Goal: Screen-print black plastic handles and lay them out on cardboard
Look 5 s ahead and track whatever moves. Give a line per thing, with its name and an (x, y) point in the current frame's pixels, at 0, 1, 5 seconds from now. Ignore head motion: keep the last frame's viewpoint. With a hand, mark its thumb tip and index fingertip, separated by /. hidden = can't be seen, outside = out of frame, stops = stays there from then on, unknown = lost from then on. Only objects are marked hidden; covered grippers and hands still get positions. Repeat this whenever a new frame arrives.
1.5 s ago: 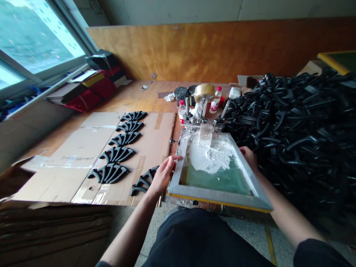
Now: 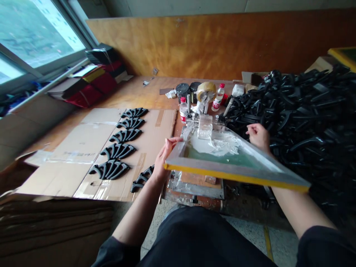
aluminium screen-printing frame: (220, 151) (229, 129) (213, 160)
left hand: (168, 139)/(181, 141) (142, 188)/(146, 197) (180, 147)/(186, 150)
right hand: (243, 129)/(240, 129) (241, 153)/(244, 150) (238, 156)/(233, 156)

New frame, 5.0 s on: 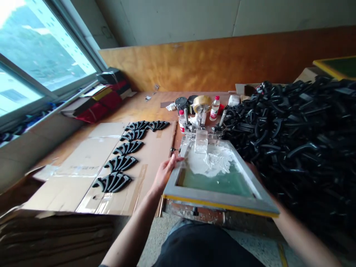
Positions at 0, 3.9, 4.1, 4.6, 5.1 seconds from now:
aluminium screen-printing frame: (212, 169) (210, 176) (210, 176) (209, 176) (233, 138)
small ink squeegee: (201, 141) (195, 166) (199, 185) (196, 163) (198, 128)
left hand: (176, 158)/(184, 161) (183, 182)/(182, 173) (183, 181)/(182, 174) (182, 180)/(181, 172) (168, 141)/(178, 139)
right hand: (235, 164)/(230, 164) (202, 168)/(200, 167) (210, 181)/(205, 184) (200, 167)/(196, 161) (216, 167)/(218, 166)

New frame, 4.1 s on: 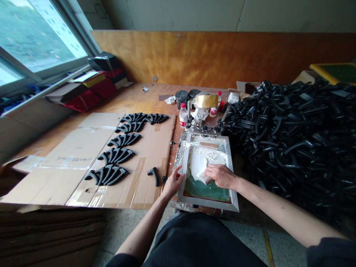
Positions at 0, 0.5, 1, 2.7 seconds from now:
aluminium screen-printing frame: (208, 171) (208, 171) (236, 133) (213, 171)
small ink squeegee: (206, 177) (205, 155) (207, 143) (207, 143)
black plastic handle: hidden hidden (206, 168) (153, 177)
left hand: (184, 175)/(182, 167) (184, 173)/(182, 165) (176, 131)/(184, 130) (181, 166)/(184, 163)
right hand: (212, 174)/(207, 177) (203, 161)/(199, 154) (217, 161)/(219, 161) (233, 154)/(229, 150)

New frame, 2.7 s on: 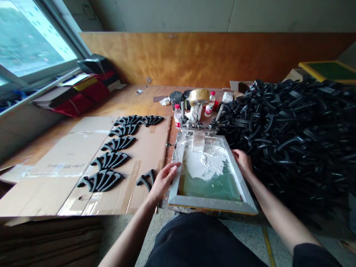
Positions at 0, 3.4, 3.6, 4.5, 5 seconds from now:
aluminium screen-printing frame: (209, 171) (208, 168) (204, 170) (204, 171) (214, 153)
small ink squeegee: (198, 142) (198, 142) (198, 142) (198, 177) (201, 123)
left hand: (176, 167)/(180, 164) (174, 164)/(179, 160) (179, 177)/(177, 167) (180, 176)/(179, 171) (167, 144)/(178, 144)

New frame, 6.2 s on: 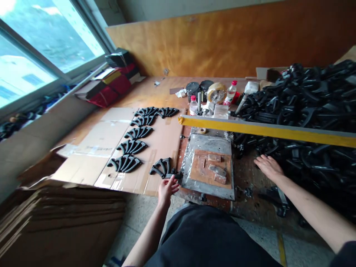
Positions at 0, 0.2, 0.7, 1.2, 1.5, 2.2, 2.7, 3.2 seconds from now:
aluminium screen-printing frame: (250, 128) (250, 128) (250, 128) (250, 128) (254, 137) (219, 163) (220, 164) (235, 147)
small ink squeegee: (221, 112) (221, 112) (221, 112) (221, 112) (221, 112) (213, 161) (216, 169) (219, 122)
black plastic handle: (174, 177) (172, 176) (164, 174) (154, 172) stops
black plastic handle: hidden (249, 156) (211, 162) (215, 163) stops
right hand: (262, 164)/(255, 165) (254, 158)/(247, 154) (213, 163)/(209, 162) (208, 181)/(203, 175) (244, 152)/(239, 151) (217, 164)/(215, 165) (214, 170)/(213, 169) (254, 135)/(252, 139)

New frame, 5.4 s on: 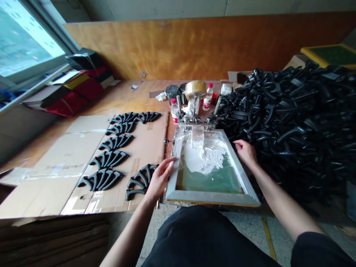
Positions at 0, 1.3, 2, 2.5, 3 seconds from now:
aluminium screen-printing frame: (207, 165) (205, 167) (211, 122) stops
small ink squeegee: (197, 136) (199, 138) (200, 113) stops
black plastic handle: hidden hidden (189, 160) (127, 207) (126, 197)
left hand: (172, 162)/(175, 158) (175, 165)/(176, 160) (181, 165)/(189, 167) (131, 199)/(138, 204) (132, 189)/(138, 196)
right hand: (233, 142)/(229, 140) (204, 137)/(203, 124) (194, 164)/(196, 167) (147, 176)/(151, 176) (148, 170)/(150, 168)

